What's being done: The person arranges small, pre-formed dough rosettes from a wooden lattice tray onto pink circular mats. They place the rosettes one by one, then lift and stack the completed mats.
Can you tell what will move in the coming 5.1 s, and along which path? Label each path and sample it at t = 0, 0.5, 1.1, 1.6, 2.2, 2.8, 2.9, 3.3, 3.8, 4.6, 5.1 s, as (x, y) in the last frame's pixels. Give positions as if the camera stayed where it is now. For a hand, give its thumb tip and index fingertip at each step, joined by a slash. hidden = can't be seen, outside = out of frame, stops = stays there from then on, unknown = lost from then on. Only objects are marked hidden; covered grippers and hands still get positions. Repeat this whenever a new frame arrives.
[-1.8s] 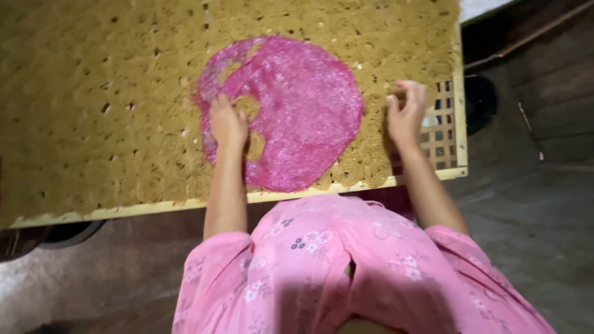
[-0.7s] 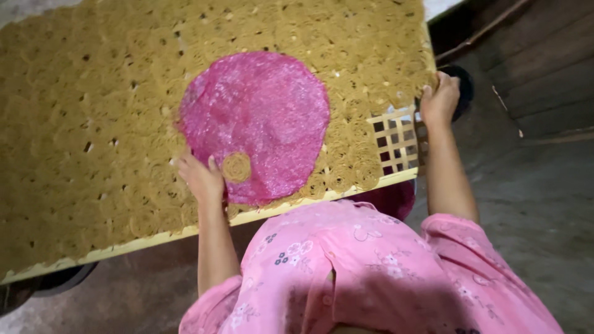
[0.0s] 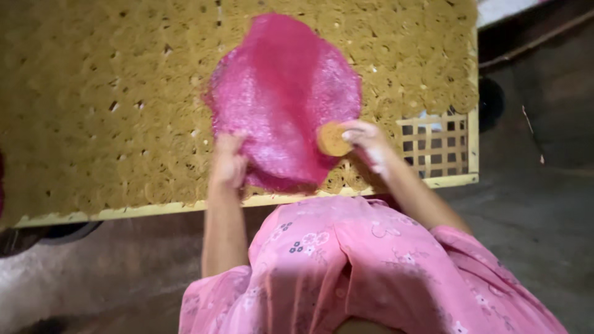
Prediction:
pink circular mat: (278, 104) (178, 123) stops
dough rosette: (333, 139) (413, 119) (413, 113) hidden hidden hidden hidden hidden hidden hidden hidden
dough rosette: hidden (320, 100) (326, 95) (417, 129) (422, 126) (422, 126) (422, 126) hidden hidden hidden hidden
dough rosette: hidden (317, 134) (317, 134) (317, 133) (337, 141) (419, 149) (421, 150) hidden hidden hidden hidden
dough rosette: hidden (317, 59) (317, 59) (317, 59) (317, 59) (311, 55) (312, 56) (396, 108) (448, 103) hidden hidden
dough rosette: hidden (287, 48) (287, 48) (287, 48) (287, 48) (287, 48) (287, 48) (287, 48) (290, 49) (459, 103) (478, 94)
left hand: (233, 132)/(232, 123) (99, 141)/(66, 140) (322, 92)/(318, 86) (328, 128)/(325, 106) (343, 143)/(342, 135) (301, 57)/(292, 40) (300, 56)/(293, 43) (374, 111)/(374, 103) (282, 53)/(273, 37) (335, 92)/(323, 67) (289, 89)/(286, 73)
right hand: (346, 135)/(342, 127) (424, 121)/(427, 111) (410, 127)/(416, 117) (415, 130)/(418, 120) (396, 144)/(396, 138) (422, 153)/(432, 141) (424, 151)/(437, 138) (401, 111)/(392, 106) (441, 109)/(455, 97) (459, 102)/(464, 90) (469, 106)/(490, 87)

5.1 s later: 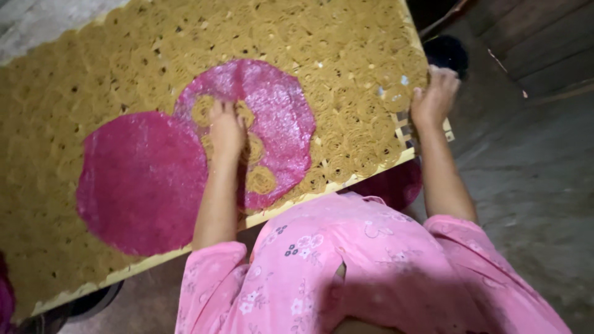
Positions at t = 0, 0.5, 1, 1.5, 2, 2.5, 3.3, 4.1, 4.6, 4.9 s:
dough rosette: (420, 79) (413, 92) (413, 92) (413, 92) (413, 92) (413, 92) (413, 92) hidden hidden hidden
dough rosette: (242, 114) (250, 120) (382, 125) (399, 121) (393, 122) (393, 122) hidden hidden hidden hidden
dough rosette: (252, 148) (252, 148) (252, 148) (247, 149) (380, 143) (394, 146) (392, 146) hidden hidden hidden
dough rosette: (261, 180) (261, 180) (261, 180) (261, 180) (255, 183) (251, 185) (406, 125) (402, 113) hidden hidden
dough rosette: (203, 110) (203, 110) (203, 110) (203, 110) (203, 110) (203, 110) (203, 110) (200, 108) (326, 100) (420, 114)
left hand: (240, 118)/(233, 103) (254, 119)/(245, 113) (244, 149)/(231, 129) (242, 146)/(240, 143) (271, 179)/(264, 159) (243, 179)/(238, 171) (228, 135)/(215, 122) (194, 114)/(172, 104) (332, 112)/(317, 75) (265, 121)/(248, 100)
right hand: (418, 89)/(431, 68) (319, 135)/(316, 126) (383, 124)/(383, 111) (390, 127)/(402, 110) (382, 150)/(381, 140) (402, 148)/(411, 142) (413, 123)/(408, 118) (399, 108)/(410, 91) (342, 96)/(338, 89) (426, 112)/(428, 103)

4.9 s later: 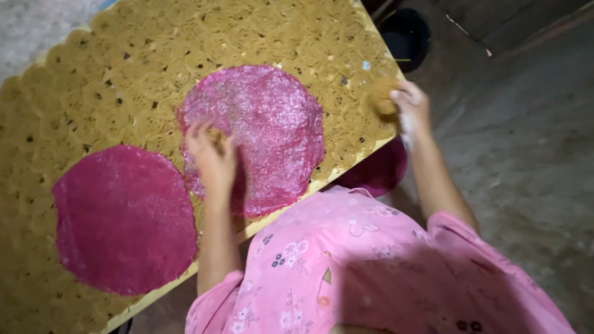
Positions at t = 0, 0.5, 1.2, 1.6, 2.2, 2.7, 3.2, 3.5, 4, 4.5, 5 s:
pink circular mat: (124, 219) (124, 219) (124, 219) (124, 219) (124, 219) (237, 131) (118, 199) (58, 287) hidden hidden hidden
pink circular mat: (252, 139) (246, 145) (135, 218) outside outside outside outside outside outside outside hidden
stack of pink mats: outside outside outside outside outside outside outside outside (65, 321) outside outside
left hand: (235, 139)/(214, 123) (185, 163)/(162, 156) (78, 229)/(80, 221) outside (147, 226)/(139, 218) (183, 182)/(157, 176) (9, 316)/outside outside outside outside outside
right hand: (390, 94)/(390, 84) (393, 107)/(398, 92) (301, 139)/(296, 134) (261, 145)/(254, 145) (244, 158)/(237, 153) (262, 165)/(257, 162) (200, 199)/(197, 198) (79, 268)/(76, 265) (83, 263)/(72, 221) outside outside/(15, 325)

